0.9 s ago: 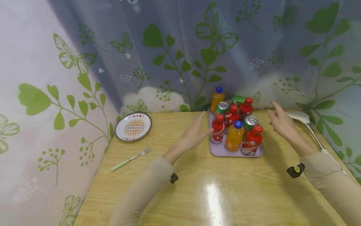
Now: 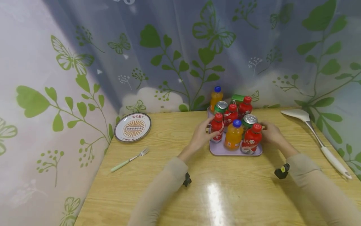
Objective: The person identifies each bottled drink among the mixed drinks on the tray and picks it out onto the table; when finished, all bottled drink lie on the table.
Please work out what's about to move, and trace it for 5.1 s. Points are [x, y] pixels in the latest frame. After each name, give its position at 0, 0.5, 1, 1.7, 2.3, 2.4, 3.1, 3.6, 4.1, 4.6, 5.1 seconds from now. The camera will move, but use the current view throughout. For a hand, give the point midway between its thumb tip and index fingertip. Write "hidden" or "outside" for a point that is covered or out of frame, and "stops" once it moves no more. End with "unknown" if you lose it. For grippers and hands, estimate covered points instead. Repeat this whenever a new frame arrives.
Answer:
red cola bottle: [217, 127] [218, 127] [218, 126] [204, 116] [186, 109] [184, 109] [173, 107] [167, 108] stops
left hand: [216, 124] [217, 124] [217, 122] [202, 114] [185, 107] [183, 106] [173, 105] [167, 105] [168, 105] [168, 105] [168, 101]

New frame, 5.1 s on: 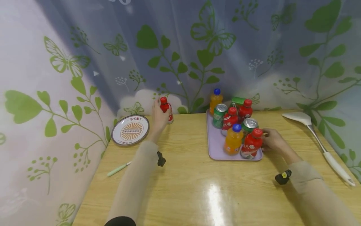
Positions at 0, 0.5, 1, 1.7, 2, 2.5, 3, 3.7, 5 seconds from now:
orange soda bottle with blue cap: [234, 139] [234, 139] [234, 139] [234, 139] [234, 139] [234, 139] [234, 139] [229, 134] [195, 116]
left hand: [166, 103] [197, 104] [228, 125] [234, 132] [232, 132] [232, 133] [232, 132] [226, 128] [194, 111]

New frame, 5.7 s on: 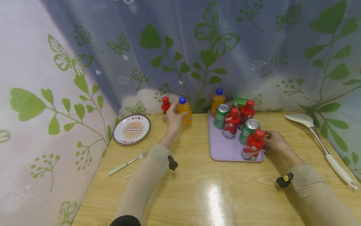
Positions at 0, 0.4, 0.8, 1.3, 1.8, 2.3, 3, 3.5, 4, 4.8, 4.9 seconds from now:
left hand: [183, 107] [181, 105] [181, 104] [180, 105] [179, 105] [178, 98] [218, 103] [229, 115] [231, 119] stops

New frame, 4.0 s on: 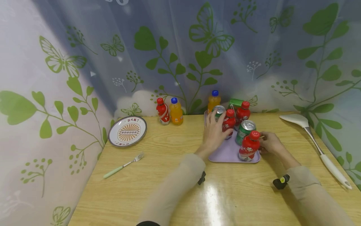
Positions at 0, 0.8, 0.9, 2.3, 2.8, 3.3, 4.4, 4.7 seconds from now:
red cola bottle: [228, 124] [229, 125] [229, 125] [224, 123] [222, 122] [210, 116] [191, 107] [191, 108]
left hand: [227, 120] [228, 121] [228, 121] [222, 120] [219, 117] [208, 112] [190, 105] [191, 105]

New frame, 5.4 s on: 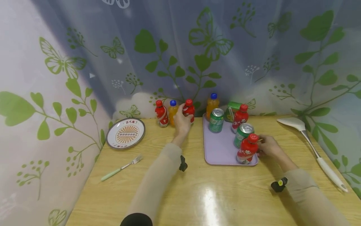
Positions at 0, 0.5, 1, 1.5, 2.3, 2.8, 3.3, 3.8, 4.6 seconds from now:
left hand: [189, 109] [189, 109] [187, 108] [181, 106] [231, 125] [245, 138] [247, 142] stops

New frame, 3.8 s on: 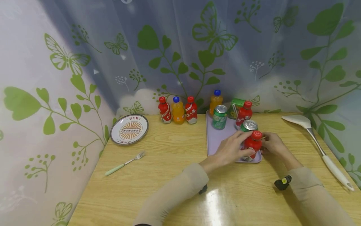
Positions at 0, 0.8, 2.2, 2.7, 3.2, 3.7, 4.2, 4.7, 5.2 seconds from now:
red cola bottle: [252, 146] [250, 146] [228, 127] [209, 119] [187, 117] [175, 118] [166, 120] [164, 121] [163, 121]
left hand: [251, 140] [249, 140] [224, 120] [206, 114] [186, 112] [173, 114] [166, 115] [164, 116] [163, 117]

